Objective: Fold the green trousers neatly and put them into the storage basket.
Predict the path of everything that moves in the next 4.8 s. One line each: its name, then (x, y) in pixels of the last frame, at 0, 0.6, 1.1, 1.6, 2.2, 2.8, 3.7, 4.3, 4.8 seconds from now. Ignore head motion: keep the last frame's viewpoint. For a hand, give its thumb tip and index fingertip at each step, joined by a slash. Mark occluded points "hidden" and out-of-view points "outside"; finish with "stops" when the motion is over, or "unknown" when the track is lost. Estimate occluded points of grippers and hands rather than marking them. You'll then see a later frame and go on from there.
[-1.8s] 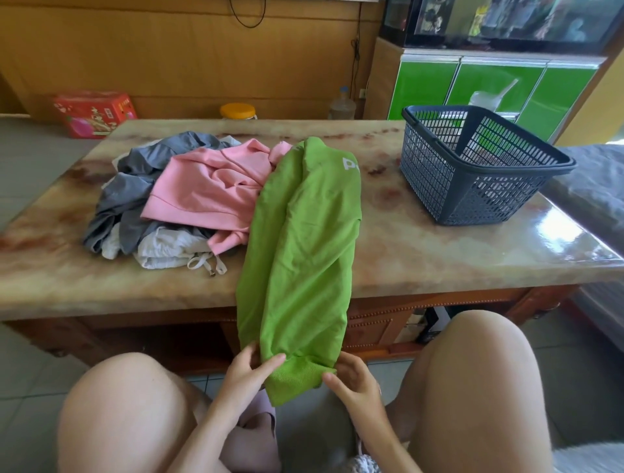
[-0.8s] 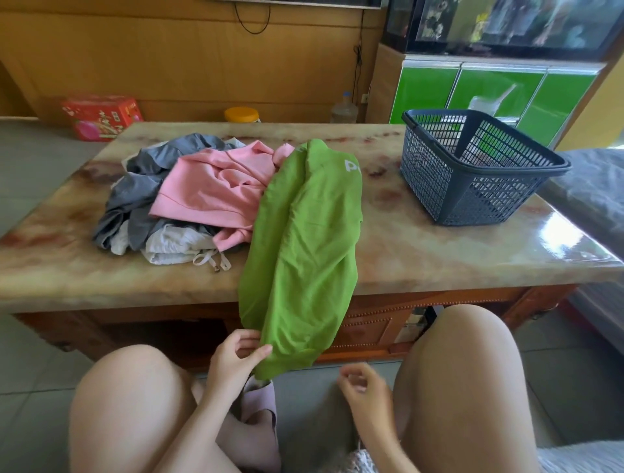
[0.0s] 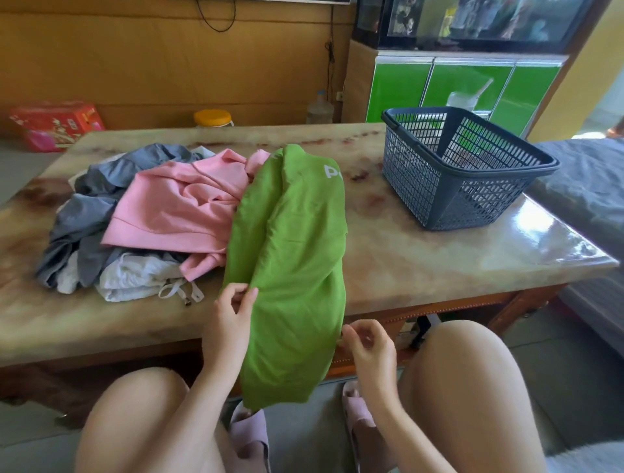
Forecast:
left hand: (254, 287)/(253, 289) (255, 293)/(251, 295) (264, 278)/(253, 274) (257, 282)/(250, 283) (259, 306)/(247, 320) (261, 297)/(248, 294) (241, 296)/(239, 301) (236, 289)/(233, 288) (251, 234)/(248, 218)
right hand: (343, 328)/(347, 330) (339, 340)/(335, 346) (331, 292)/(347, 294) (309, 337)/(318, 329) (311, 372)/(316, 356) (320, 299)/(330, 275) (272, 188)/(266, 187) (285, 181)/(284, 185) (289, 157)/(296, 161)

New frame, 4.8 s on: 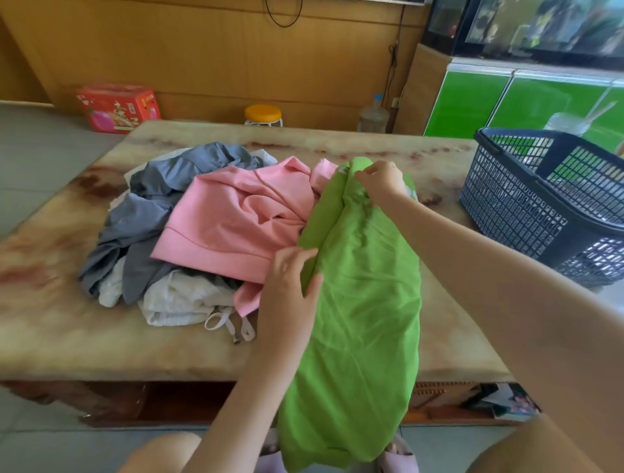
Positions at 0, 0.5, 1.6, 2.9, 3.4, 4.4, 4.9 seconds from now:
green trousers: (359, 302) (366, 282) (350, 315) (383, 375) (381, 290) (380, 268) (378, 263)
left hand: (321, 272)/(318, 250) (331, 235)/(329, 231) (282, 424)/(256, 400) (318, 472)/(326, 408) (333, 283)/(333, 273) (341, 343)/(324, 286) (300, 317)/(312, 300)
right hand: (364, 175)/(368, 180) (370, 156)/(367, 157) (373, 446)/(406, 406) outside/(426, 464) (445, 367)/(427, 322) (405, 368)/(411, 320) (457, 343)/(437, 318)

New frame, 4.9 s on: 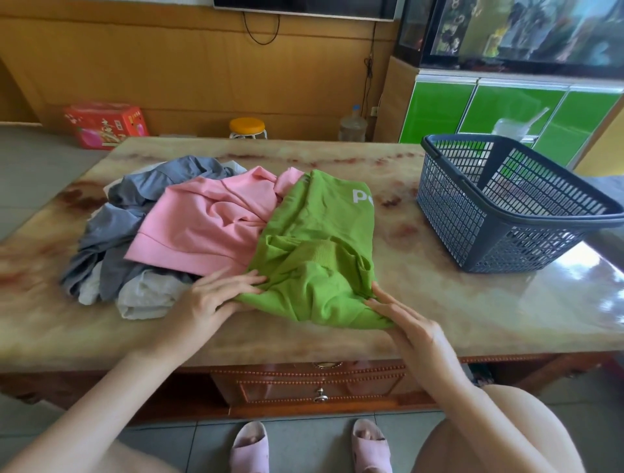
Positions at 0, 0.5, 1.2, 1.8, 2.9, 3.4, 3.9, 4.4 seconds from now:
green trousers: (316, 254) (322, 263) (326, 270) (323, 270) (319, 271) (326, 263) (329, 287) (338, 286)
left hand: (248, 300)/(261, 287) (273, 356)/(284, 300) (281, 251)/(277, 251) (282, 246)/(282, 243) (276, 362)/(286, 283) (272, 294)/(265, 279) (292, 256)/(284, 263) (301, 274)/(292, 248)
right hand: (382, 318)/(367, 298) (383, 349)/(365, 316) (375, 282)/(373, 279) (382, 287)/(369, 282) (355, 376)/(354, 314) (384, 333)/(382, 311) (380, 296)/(383, 322) (387, 320)/(408, 303)

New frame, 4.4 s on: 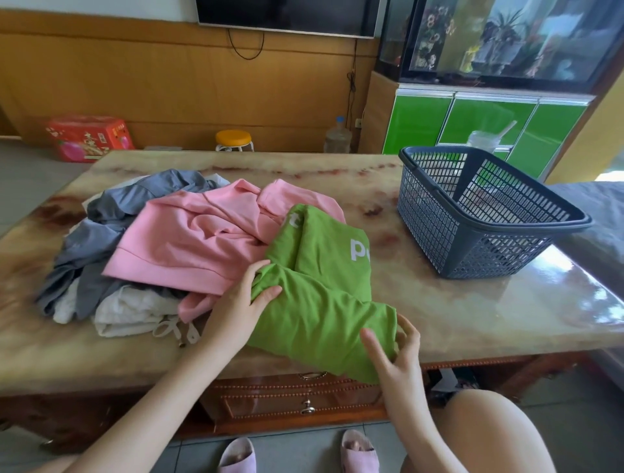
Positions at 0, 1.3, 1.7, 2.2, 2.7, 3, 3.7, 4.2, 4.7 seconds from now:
green trousers: (317, 295) (313, 292) (322, 297) (314, 298) (318, 299) (317, 298) (320, 310) (315, 321) (318, 323)
left hand: (280, 285)/(272, 260) (272, 358)/(281, 293) (285, 309)/(287, 270) (281, 250)/(269, 233) (306, 279)/(282, 249) (308, 276)/(282, 252) (298, 335)/(282, 253) (285, 291)/(283, 268) (268, 308)/(288, 284)
right hand: (365, 328)/(386, 310) (337, 375)/(351, 319) (366, 327)/(372, 304) (361, 272)/(359, 291) (362, 279)/(361, 271) (349, 310)/(365, 259) (349, 351)/(352, 279) (348, 304)/(344, 279) (358, 330)/(347, 289)

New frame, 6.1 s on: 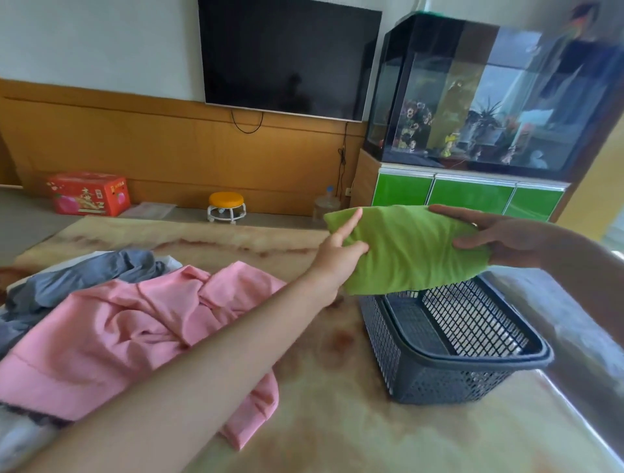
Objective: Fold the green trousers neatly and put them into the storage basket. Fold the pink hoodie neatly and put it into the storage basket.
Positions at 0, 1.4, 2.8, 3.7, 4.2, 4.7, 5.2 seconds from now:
green trousers: (409, 249) (417, 303) stops
pink hoodie: (141, 336) (141, 336) (141, 336) (159, 348) (157, 349) (172, 342) (161, 349)
left hand: (366, 246)/(363, 208) (399, 306)/(370, 273) (342, 274)/(324, 250) (208, 343)/(218, 311) (202, 301)/(198, 307) (177, 259)/(180, 264) (223, 320)/(225, 291)
right hand: (468, 252)/(425, 211) (429, 323)/(425, 272) (388, 278)/(383, 256) (259, 319)/(270, 301) (281, 278)/(287, 282) (295, 256)/(301, 247) (233, 363)/(241, 343)

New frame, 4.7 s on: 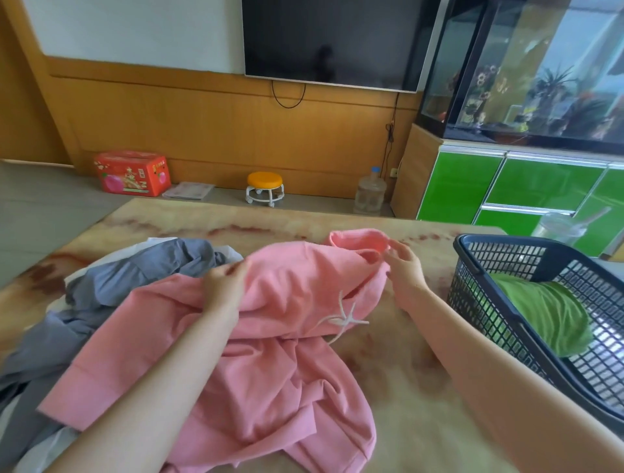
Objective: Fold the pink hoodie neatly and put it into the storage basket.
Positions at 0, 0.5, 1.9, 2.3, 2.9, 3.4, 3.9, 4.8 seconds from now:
pink hoodie: (244, 351) (235, 359) (291, 397) (291, 427) (279, 414) (272, 407) (262, 407) (231, 375)
left hand: (247, 254)/(249, 259) (302, 329)/(302, 294) outside/(283, 454) outside/(252, 463) (193, 339)/(184, 305) (170, 311)/(171, 317) (119, 351)/(120, 353) (130, 275)/(130, 268)
right hand: (379, 253)/(384, 242) (320, 385)/(322, 357) outside outside (286, 354)/(278, 342) (251, 286)/(256, 284) (243, 271)/(236, 267) (156, 175)/(151, 174)

